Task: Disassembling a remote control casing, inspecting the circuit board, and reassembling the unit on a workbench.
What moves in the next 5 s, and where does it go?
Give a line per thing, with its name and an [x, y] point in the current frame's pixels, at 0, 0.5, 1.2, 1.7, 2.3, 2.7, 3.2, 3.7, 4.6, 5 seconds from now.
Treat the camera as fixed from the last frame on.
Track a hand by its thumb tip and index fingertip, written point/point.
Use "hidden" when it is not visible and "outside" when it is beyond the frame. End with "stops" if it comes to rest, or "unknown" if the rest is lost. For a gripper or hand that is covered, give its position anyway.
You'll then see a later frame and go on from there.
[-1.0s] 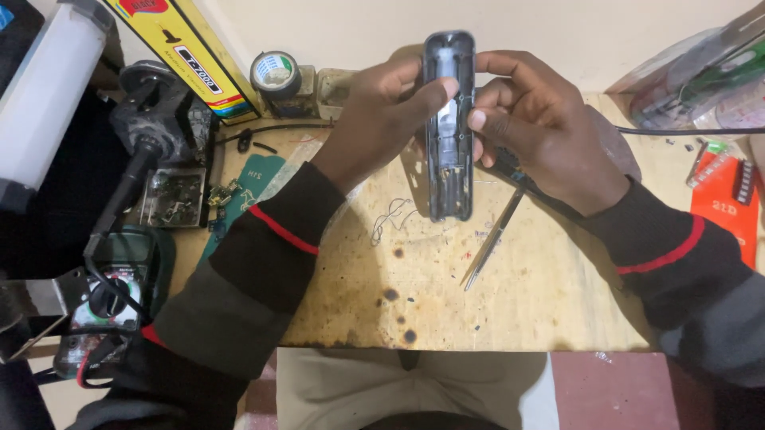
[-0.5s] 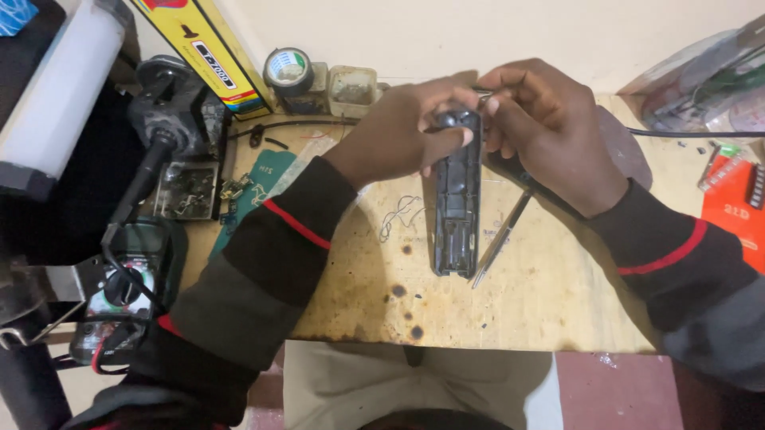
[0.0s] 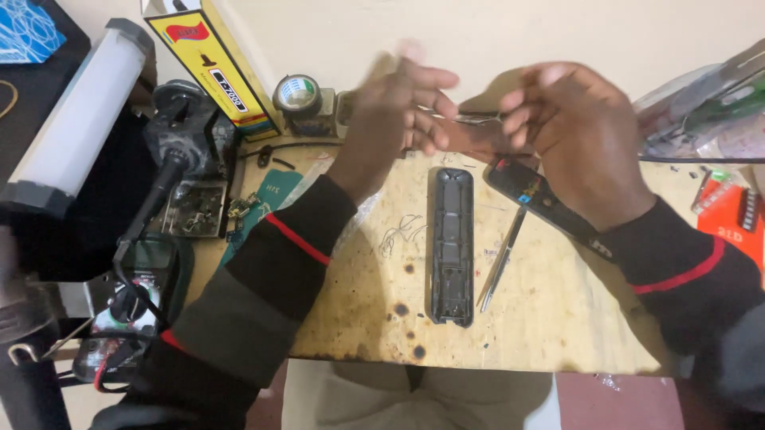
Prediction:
left hand: [414, 58]/[455, 84] [417, 65]/[469, 72] [477, 143]/[483, 139] [493, 105]/[491, 126] [463, 113]/[466, 113] [467, 105]/[454, 122] [423, 58]/[431, 79] [381, 50]/[408, 48] [549, 123]/[541, 132] [555, 190]/[467, 180]
right hand: [541, 79]/[531, 85] [637, 41]/[554, 68] [504, 101]/[496, 111] [507, 118]/[492, 116] [477, 51]/[474, 62] [480, 85]/[470, 84] [522, 81]/[512, 97] [522, 78]/[489, 72] [474, 96]/[465, 90] [470, 125]/[476, 129]

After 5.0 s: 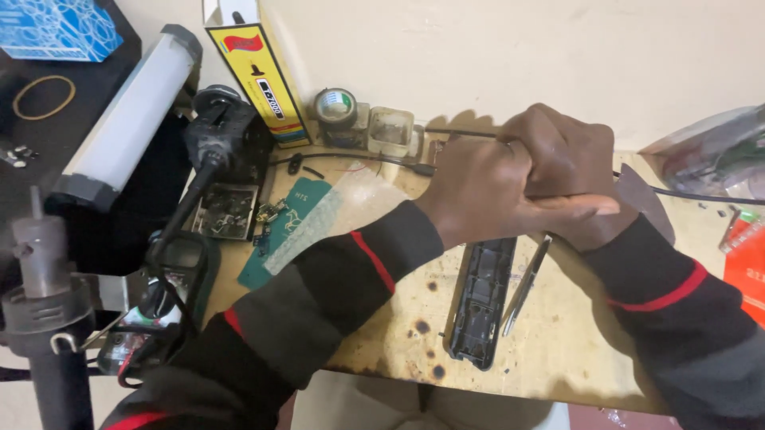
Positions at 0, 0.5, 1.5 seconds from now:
left hand: [594, 218]/[502, 202] [592, 230]/[511, 203] [565, 248]/[523, 195]
right hand: [510, 149]/[511, 153] [516, 183]/[506, 159] [597, 207]/[552, 177]

